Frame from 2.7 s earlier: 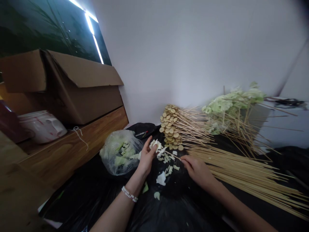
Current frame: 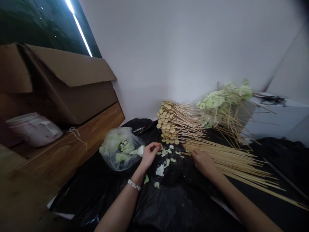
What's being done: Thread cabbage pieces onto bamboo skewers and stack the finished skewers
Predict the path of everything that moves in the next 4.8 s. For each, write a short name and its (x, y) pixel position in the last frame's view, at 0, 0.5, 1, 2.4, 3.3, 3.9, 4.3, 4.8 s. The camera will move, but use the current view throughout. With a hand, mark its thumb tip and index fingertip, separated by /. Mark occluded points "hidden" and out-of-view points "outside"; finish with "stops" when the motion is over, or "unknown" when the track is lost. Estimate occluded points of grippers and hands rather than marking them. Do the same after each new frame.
pale cabbage piece: (141, 151) (141, 150) (142, 149) (162, 149) (166, 153) (155, 148) (158, 147) (165, 151)
left hand: (161, 146)/(161, 145) (157, 138)/(159, 139) (144, 151)/(141, 148) (160, 150)/(161, 146) (164, 159)/(166, 150) (153, 146)/(156, 145) (154, 146)/(158, 145) (161, 154)/(161, 150)
right hand: (195, 157)/(193, 158) (196, 159)/(193, 160) (196, 159)/(192, 159) (173, 154)/(172, 155) (169, 158)/(169, 154) (175, 154)/(176, 158) (174, 154)/(172, 153) (173, 158)/(168, 154)

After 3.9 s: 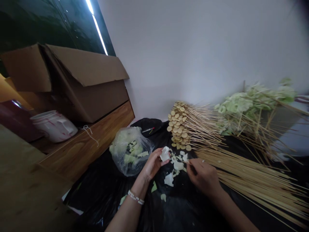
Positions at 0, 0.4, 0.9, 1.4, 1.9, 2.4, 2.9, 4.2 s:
bamboo skewer: (188, 164) (188, 166) (188, 168) (188, 168) (188, 168) (187, 170) (196, 161) (188, 161)
pale cabbage piece: (165, 154) (169, 154) (176, 159) (177, 160) (172, 155) (180, 165) (191, 155) (182, 154)
left hand: (163, 152)/(166, 150) (164, 152)/(169, 151) (172, 162)/(172, 157) (174, 163)/(173, 159) (168, 156)/(168, 153) (177, 167)/(176, 162) (180, 172)/(179, 169) (178, 167)/(174, 159)
right hand: (188, 164)/(189, 168) (187, 164)/(184, 162) (185, 168)/(180, 163) (185, 168)/(180, 164) (186, 167)/(181, 162) (185, 169)/(179, 167) (194, 159)/(191, 157) (180, 169)/(182, 153)

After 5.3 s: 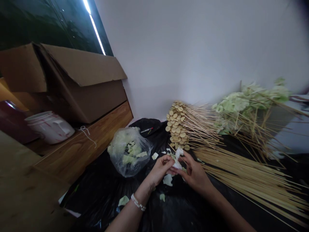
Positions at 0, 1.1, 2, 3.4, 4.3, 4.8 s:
white cabbage chunk: (177, 165) (177, 162) (179, 161) (172, 161) (176, 166) (165, 158)
left hand: (174, 160)/(172, 163) (179, 167)/(180, 160) (179, 167)/(181, 166) (174, 162)/(171, 162) (180, 169)/(176, 168) (173, 163)/(171, 159)
right hand: (179, 169)/(180, 151) (181, 165)/(184, 149) (181, 168)/(179, 159) (180, 166)/(181, 162) (179, 172)/(182, 168) (184, 164)/(182, 162)

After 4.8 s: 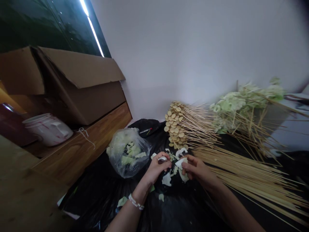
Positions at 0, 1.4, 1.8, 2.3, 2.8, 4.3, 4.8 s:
bamboo skewer: (186, 159) (176, 162) stops
pale cabbage piece: (181, 152) (167, 155) stops
white cabbage chunk: (163, 159) (155, 147) (155, 147) (157, 150) (160, 150) (161, 153) (163, 153)
left hand: (172, 163)/(170, 159) (155, 149)/(153, 148) (157, 150)/(155, 149) (158, 153)/(159, 149) (161, 154)/(162, 150) (155, 150)/(152, 149) (157, 152)/(157, 149)
right hand: (182, 163)/(180, 162) (181, 166)/(177, 166) (181, 166)/(176, 167) (183, 166)/(177, 167) (182, 166)/(179, 171) (181, 166)/(175, 166) (183, 167)/(178, 167)

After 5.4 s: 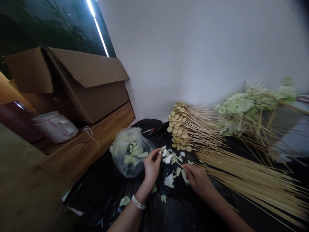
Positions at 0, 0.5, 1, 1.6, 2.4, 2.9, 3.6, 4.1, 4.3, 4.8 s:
bamboo skewer: (180, 165) (180, 164) (181, 164) (189, 152) (183, 157) (179, 165) (180, 164) (180, 165) (179, 165) (182, 156)
pale cabbage piece: (169, 158) (171, 157) (172, 157) (182, 146) (175, 151) (171, 158) (171, 158) (171, 158) (172, 158) (175, 147)
white cabbage chunk: (166, 154) (168, 154) (169, 153) (178, 140) (171, 146) (165, 154) (167, 154) (167, 154) (168, 155) (171, 142)
flat white cabbage piece: (169, 180) (169, 180) (169, 180) (169, 180) (162, 152) (160, 150) (163, 152) (163, 151) (163, 152) (168, 139)
left hand: (162, 154)/(162, 150) (162, 154)/(163, 150) (163, 155)/(164, 150) (172, 167)/(171, 162) (162, 152)/(158, 150) (160, 151)/(158, 149) (161, 154)/(161, 151) (162, 154)/(162, 151) (162, 154)/(162, 151) (167, 155)/(165, 150)
right hand: (186, 168)/(181, 173) (186, 169)/(183, 174) (186, 168)/(183, 172) (193, 158)/(191, 163) (188, 162)/(186, 166) (184, 167)/(182, 174) (187, 169)/(181, 169) (184, 169)/(181, 172) (184, 169)/(182, 176) (184, 162)/(180, 160)

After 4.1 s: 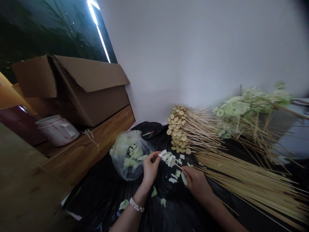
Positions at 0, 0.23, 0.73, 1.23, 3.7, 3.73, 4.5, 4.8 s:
bamboo skewer: (179, 167) (178, 167) (181, 158) (174, 167) (301, 89) stops
pale cabbage piece: (171, 160) (171, 161) (174, 149) (162, 152) hidden hidden hidden hidden
white cabbage chunk: (167, 157) (167, 157) (171, 145) (159, 147) hidden hidden hidden hidden
flat white cabbage piece: (163, 154) (163, 155) (168, 141) (156, 144) hidden hidden hidden hidden
left hand: (162, 156)/(161, 153) (162, 157)/(161, 153) (166, 157)/(165, 153) (166, 158)/(167, 158) (157, 153)/(160, 150) (155, 152)/(158, 149) (126, 158)/(129, 155) (119, 153)/(111, 145)
right hand: (184, 171)/(180, 175) (183, 171)/(182, 179) (184, 164)/(179, 163) (181, 178)/(176, 179) unknown

